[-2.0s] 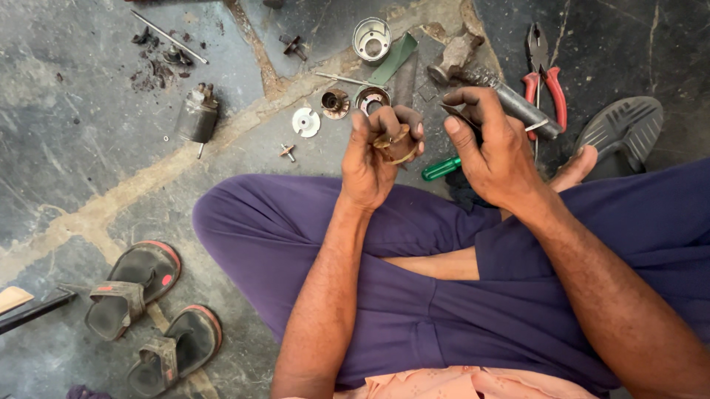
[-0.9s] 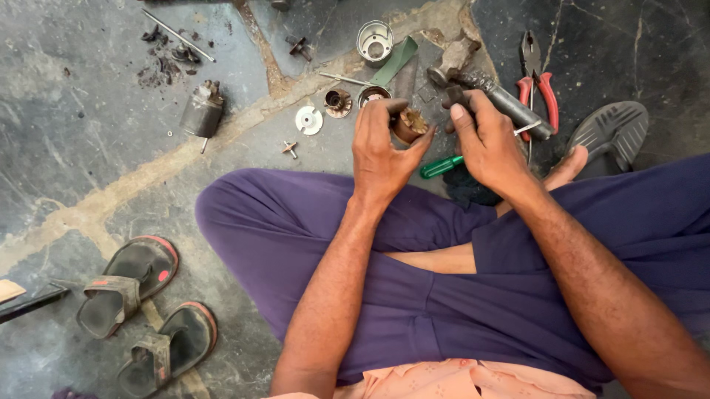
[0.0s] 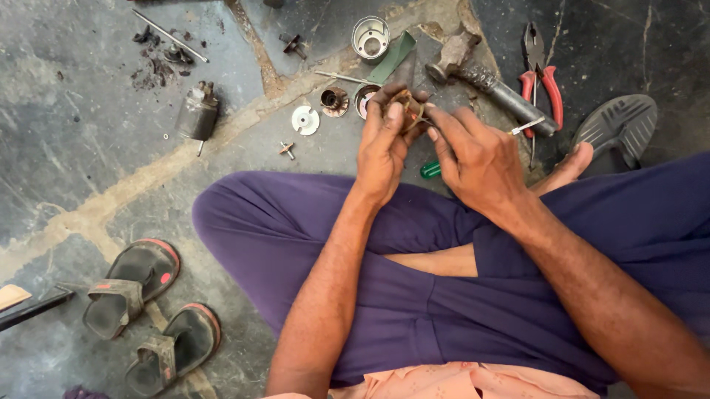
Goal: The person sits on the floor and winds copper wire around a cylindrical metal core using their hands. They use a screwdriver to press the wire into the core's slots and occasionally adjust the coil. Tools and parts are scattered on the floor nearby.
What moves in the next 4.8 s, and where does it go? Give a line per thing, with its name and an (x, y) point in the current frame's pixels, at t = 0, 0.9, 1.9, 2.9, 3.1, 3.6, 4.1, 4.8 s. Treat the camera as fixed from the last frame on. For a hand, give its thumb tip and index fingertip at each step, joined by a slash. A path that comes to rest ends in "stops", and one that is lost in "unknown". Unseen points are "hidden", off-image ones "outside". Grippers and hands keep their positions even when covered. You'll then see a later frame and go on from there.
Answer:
copper cylindrical slotted core: (407, 112) (441, 133) (415, 135) (405, 125) (409, 127) (413, 127) (381, 110) (405, 112)
dark sandpaper strip: (428, 120) (481, 77) (469, 82) (442, 131) (443, 141) (430, 157) (465, 98) (427, 126)
left hand: (393, 109)/(402, 85) (466, 155)/(444, 112) (436, 136)/(412, 110) (367, 111)/(411, 97) (385, 117)/(416, 101) (394, 116)/(405, 112) (340, 106)/(377, 97) (430, 131)/(398, 81)
right hand: (433, 133)/(430, 108) (486, 87)/(486, 80) (470, 88)/(473, 78) (425, 135)/(425, 108) (423, 141)/(423, 117) (420, 140)/(430, 131) (456, 102)/(466, 92) (432, 138)/(433, 128)

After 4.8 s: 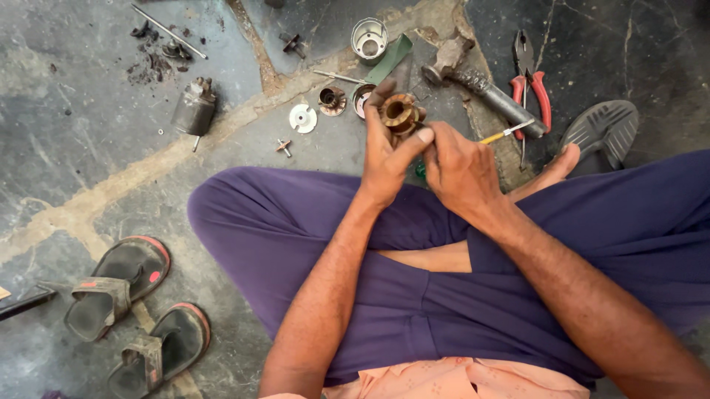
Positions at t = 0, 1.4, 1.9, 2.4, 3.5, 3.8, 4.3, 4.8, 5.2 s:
copper cylindrical slotted core: (399, 114) (418, 129) (411, 139) (410, 136) (410, 146) (410, 141) (414, 142) stops
dark sandpaper strip: (422, 127) (447, 121) hidden hidden hidden hidden hidden hidden hidden
green-handled screwdriver: (488, 140) (488, 140) (436, 172) (487, 88) (455, 128) (456, 131) (447, 128) stops
left hand: (424, 133)/(393, 84) (436, 130)/(416, 115) (423, 144)/(410, 117) (418, 152)/(405, 128) (411, 155)/(405, 124) (411, 153)/(404, 122) (415, 154)/(410, 122) (415, 155)/(410, 124) (417, 157)/(407, 132)
right hand: (426, 140)/(427, 130) (454, 127)/(454, 118) (453, 172)/(441, 159) (477, 118)/(502, 63) (448, 131)/(476, 102) (448, 138)/(484, 112) (436, 138)/(453, 109) (446, 133)/(466, 100) (439, 136)/(457, 103)

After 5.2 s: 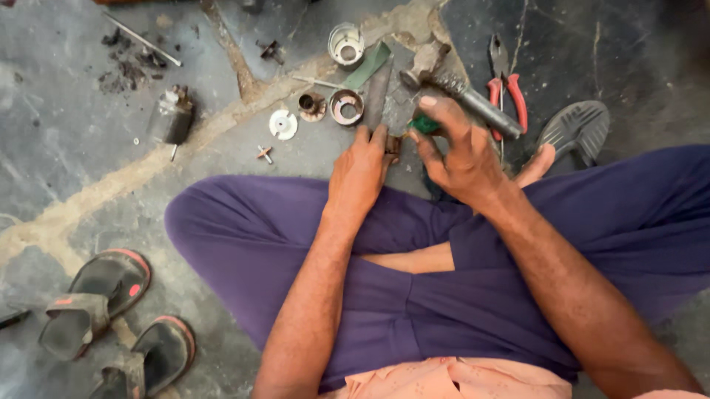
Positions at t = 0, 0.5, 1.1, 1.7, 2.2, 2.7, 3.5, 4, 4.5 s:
green-handled screwdriver: (424, 125) (425, 138) (426, 132) (412, 138) (416, 136) (418, 133) (412, 141) (408, 139) (420, 147)
left hand: (395, 157)/(384, 132) (372, 151)/(382, 127) (371, 151)/(382, 130) (370, 152)/(380, 133) (370, 150)/(383, 127) (370, 150)/(381, 133) (371, 156)/(384, 130) (372, 148)/(382, 129) (396, 157)/(374, 133)
right hand: (414, 135)/(429, 102) (417, 149)/(434, 125) (428, 137)/(437, 111) (419, 143)/(431, 122) (426, 140)/(423, 112) (421, 144)/(427, 126) (419, 147)/(418, 128) (416, 143)/(408, 114) (426, 178)/(434, 156)

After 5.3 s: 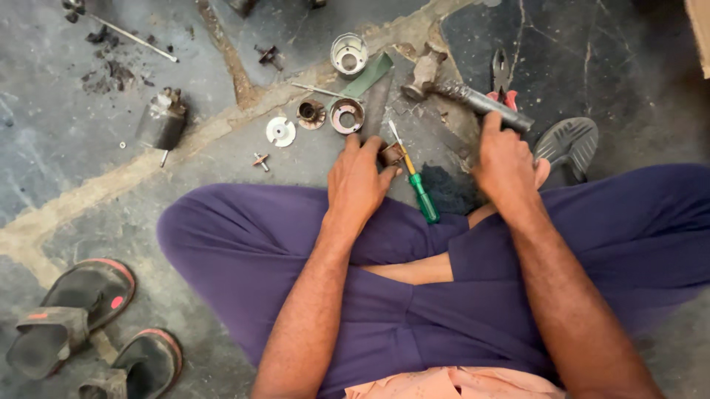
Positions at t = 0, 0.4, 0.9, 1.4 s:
long thin metal bolt: (467, 158) (451, 159) (474, 142) (447, 120)
left hand: (396, 172)/(381, 147) (400, 170)/(387, 123) (384, 147)/(391, 121) (394, 130)/(399, 108)
right hand: (486, 156)/(493, 123) (458, 159)/(479, 110) (458, 131)/(470, 113) (423, 138)/(432, 127)

